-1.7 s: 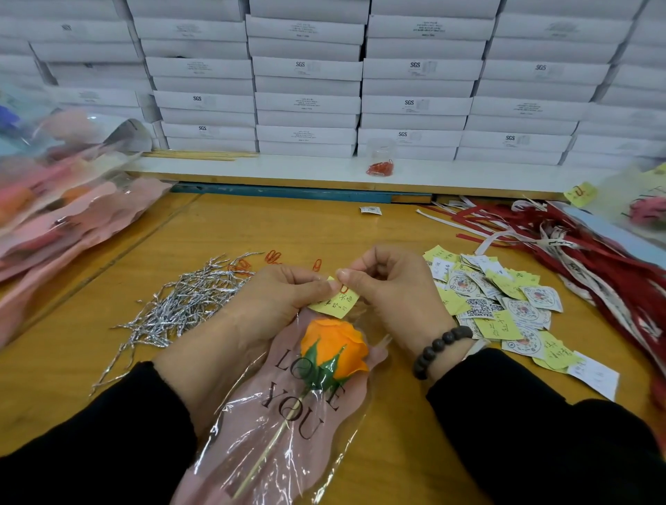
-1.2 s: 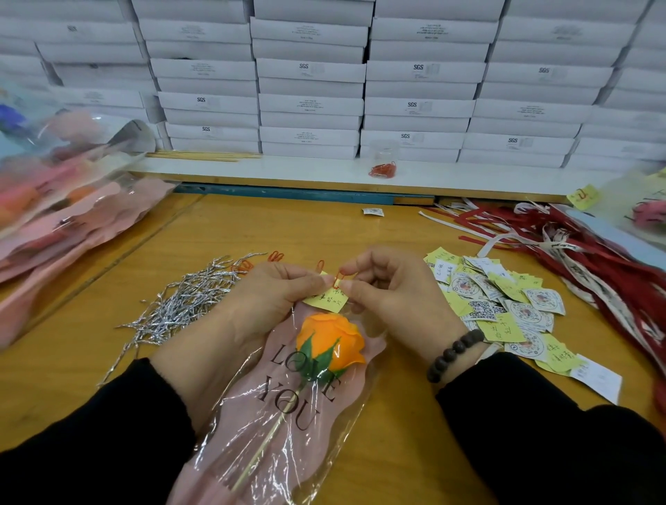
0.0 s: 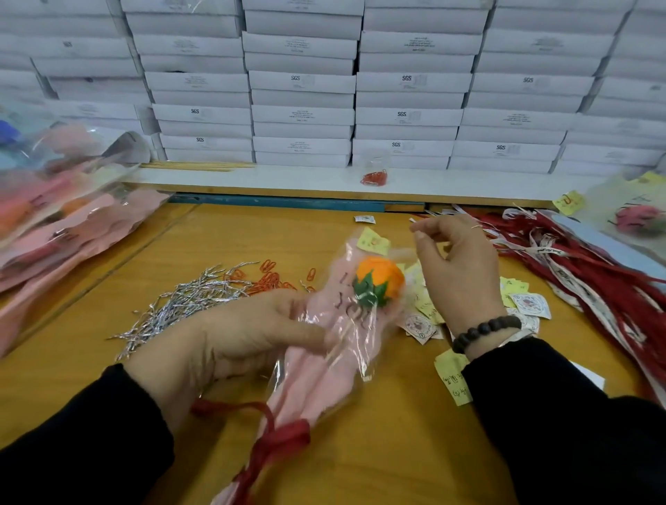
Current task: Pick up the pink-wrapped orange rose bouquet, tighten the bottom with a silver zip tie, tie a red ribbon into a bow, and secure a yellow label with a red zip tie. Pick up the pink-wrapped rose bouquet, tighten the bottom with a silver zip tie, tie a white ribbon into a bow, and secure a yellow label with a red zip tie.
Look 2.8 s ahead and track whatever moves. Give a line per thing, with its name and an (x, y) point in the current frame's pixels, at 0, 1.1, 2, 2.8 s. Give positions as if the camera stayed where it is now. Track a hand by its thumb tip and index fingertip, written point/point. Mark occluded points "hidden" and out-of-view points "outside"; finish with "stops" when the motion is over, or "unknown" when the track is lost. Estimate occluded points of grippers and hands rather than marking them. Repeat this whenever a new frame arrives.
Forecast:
pink-wrapped orange rose with red bow: (317, 359) (274, 218) hidden hidden
yellow paper label: (374, 242) (156, 160) hidden hidden
red paper clip: (377, 242) (154, 159) hidden hidden
left hand: (339, 352)/(355, 344) (251, 211)/(273, 232) unknown
right hand: (420, 230)/(407, 228) (329, 280)/(336, 276) unknown

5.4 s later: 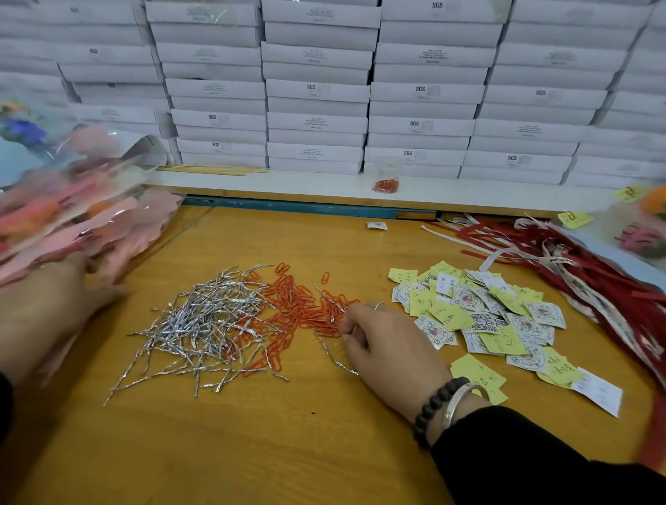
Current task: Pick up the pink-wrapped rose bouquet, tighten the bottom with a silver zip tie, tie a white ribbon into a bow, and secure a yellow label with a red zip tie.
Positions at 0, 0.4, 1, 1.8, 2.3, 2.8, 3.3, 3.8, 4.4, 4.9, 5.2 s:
pink-wrapped peach rose bouquet: (109, 266) (163, 254) (370, 314) (354, 317) (340, 321) (337, 326) (356, 323) (353, 327) (357, 329) (340, 323) (344, 326)
left hand: (107, 290)/(83, 280) (168, 239)/(175, 233) (371, 319)/(377, 313) (354, 296)/(362, 311) (336, 283)/(341, 290) (344, 291)/(335, 286) (349, 292)/(352, 297) (355, 305)/(346, 307) (368, 313)/(364, 313) (340, 295)/(347, 296) (348, 303)/(353, 304)
right hand: (343, 322)/(337, 328) (347, 319)/(339, 325) (374, 272)/(368, 297) (365, 291)/(364, 305) (342, 312)/(349, 322) (354, 297)/(353, 317) (360, 301)/(356, 301) (355, 306)/(353, 301) (355, 308)/(354, 305) (358, 302)/(363, 307) (355, 311)/(362, 314)

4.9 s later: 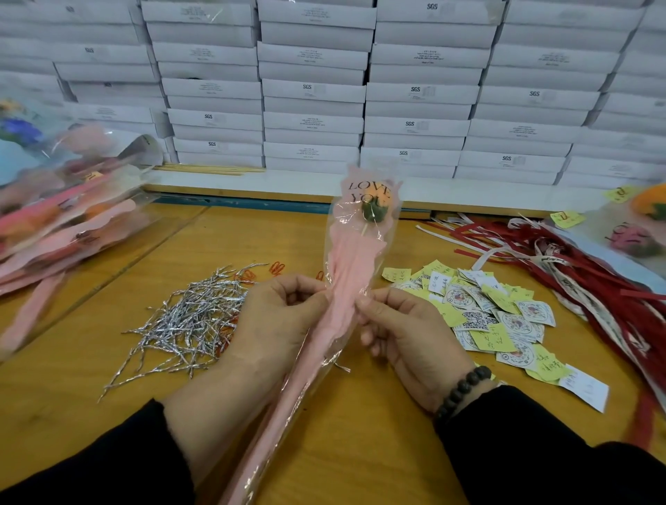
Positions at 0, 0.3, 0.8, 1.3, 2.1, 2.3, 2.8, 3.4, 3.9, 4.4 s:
pink-wrapped peach rose bouquet: (333, 321) (337, 324) (339, 328) (340, 329) (291, 315) (292, 316) (331, 326) (323, 324) (325, 322) (329, 323)
silver twist tie: (341, 367) (341, 367) hidden hidden (330, 344) (357, 275) (328, 289) (334, 303) (338, 304) (343, 306)
left hand: (332, 293)/(339, 294) (340, 301)/(345, 302) (347, 306)/(351, 306) (362, 314)/(364, 313) (311, 283)/(314, 285) (311, 285)/(314, 290) (341, 303)/(343, 311) (329, 291)/(341, 307) (331, 289)/(319, 285) (348, 294)/(353, 309)
right hand: (350, 300)/(355, 305) (347, 309)/(354, 312) (343, 310)/(341, 309) (345, 305)/(351, 308) (326, 332)/(334, 341) (363, 288)/(365, 301) (339, 299)/(336, 305) (336, 309)/(343, 311) (335, 308)/(331, 296) (338, 308)/(333, 308)

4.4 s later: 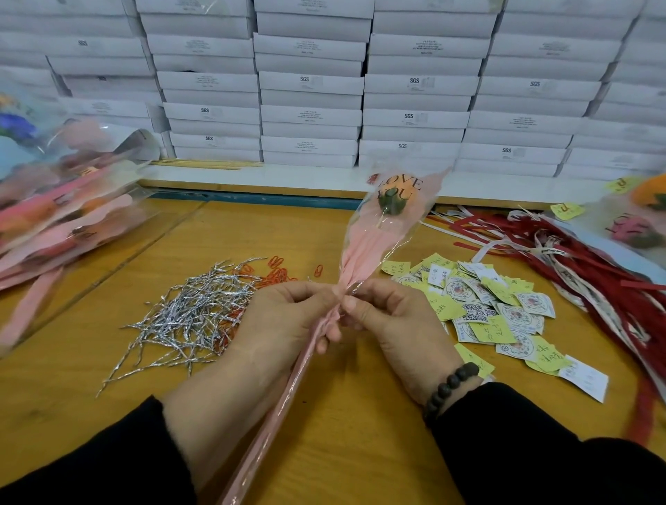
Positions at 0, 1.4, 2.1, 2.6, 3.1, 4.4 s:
left hand: (347, 286)/(352, 301) (332, 284)/(341, 292) (344, 284)/(347, 286) (344, 286)/(346, 289) (328, 282)/(342, 285) (328, 292)/(341, 302)
right hand: (337, 300)/(331, 301) (341, 295)/(336, 295) (343, 299)/(338, 306) (322, 314)/(317, 316) (310, 314)/(292, 325) (589, 312)/(595, 304)

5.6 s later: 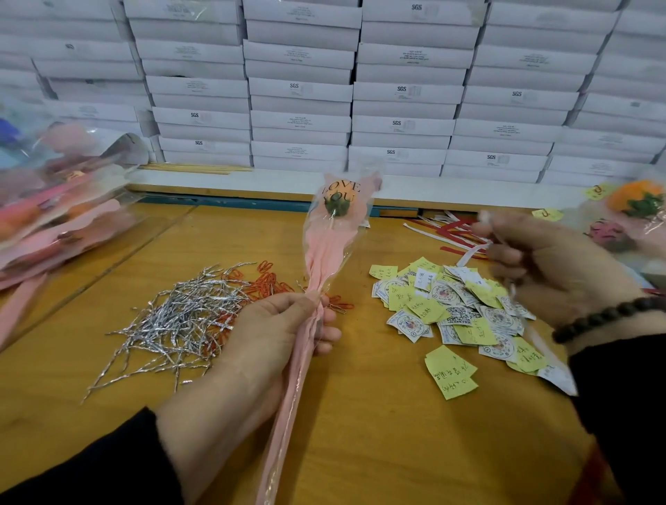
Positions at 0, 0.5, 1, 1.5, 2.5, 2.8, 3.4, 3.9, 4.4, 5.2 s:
pink-wrapped peach rose bouquet: (309, 318) (321, 320) (328, 326) (333, 324) (330, 325) (338, 334) (345, 328) (338, 343) (328, 362) (329, 365)
silver twist tie: hidden hidden hidden hidden (328, 321) (337, 327) (346, 318) hidden hidden hidden
white printed ribbon: (515, 297) (357, 332) (358, 337) (357, 330) (352, 342) (324, 319) (336, 311) (324, 312) (325, 338) (349, 358)
left hand: (319, 294)/(332, 302) (328, 295)/(342, 308) (343, 304)/(349, 320) (347, 300)/(349, 322) (326, 286)/(342, 297) (286, 267)/(296, 278) (332, 292)/(339, 304) (345, 339)/(337, 310) (329, 356)/(329, 326) (331, 359)/(321, 336)
right hand: (477, 221)/(477, 220) (339, 319)/(326, 312) (346, 332)/(339, 323) (332, 292)/(323, 300) (327, 312)/(309, 317) (332, 318)/(321, 324) (340, 309)/(330, 316) (326, 336)/(337, 348) (342, 346)/(367, 365) (436, 250)/(434, 224)

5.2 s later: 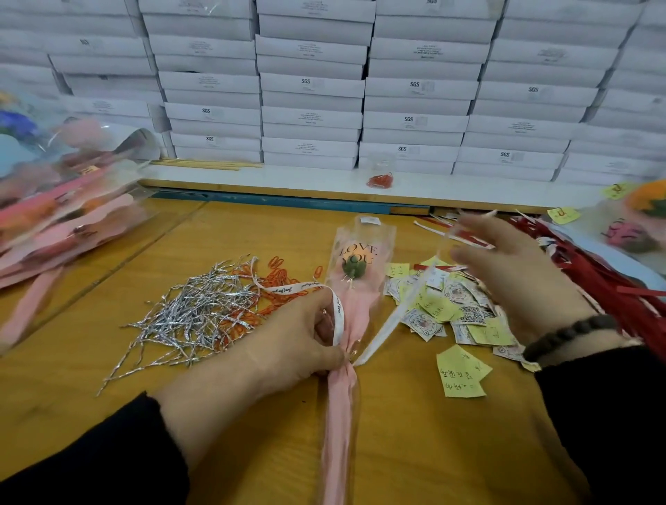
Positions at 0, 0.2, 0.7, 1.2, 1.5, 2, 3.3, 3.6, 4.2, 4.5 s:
white printed ribbon: (361, 356) (363, 362) (360, 339) (342, 325) (342, 320) (347, 319) (350, 320) (354, 319) (354, 320) (360, 316)
left hand: (344, 357)/(334, 333) (349, 356)/(335, 333) (351, 358)/(337, 330) (353, 359)/(366, 291) (356, 357)/(353, 323) (353, 321)/(345, 319) (344, 309)/(341, 321) (347, 313)/(342, 325) (334, 312)/(333, 326) (337, 308)/(330, 320)
right hand: (451, 248)/(449, 222) (399, 294)/(430, 322) (378, 288)/(379, 291) (330, 312)/(328, 335) (338, 312)/(346, 332) (340, 305)/(347, 332) (346, 316)/(350, 338) (330, 345)/(350, 334) (390, 316)/(375, 305) (403, 317)/(394, 313)

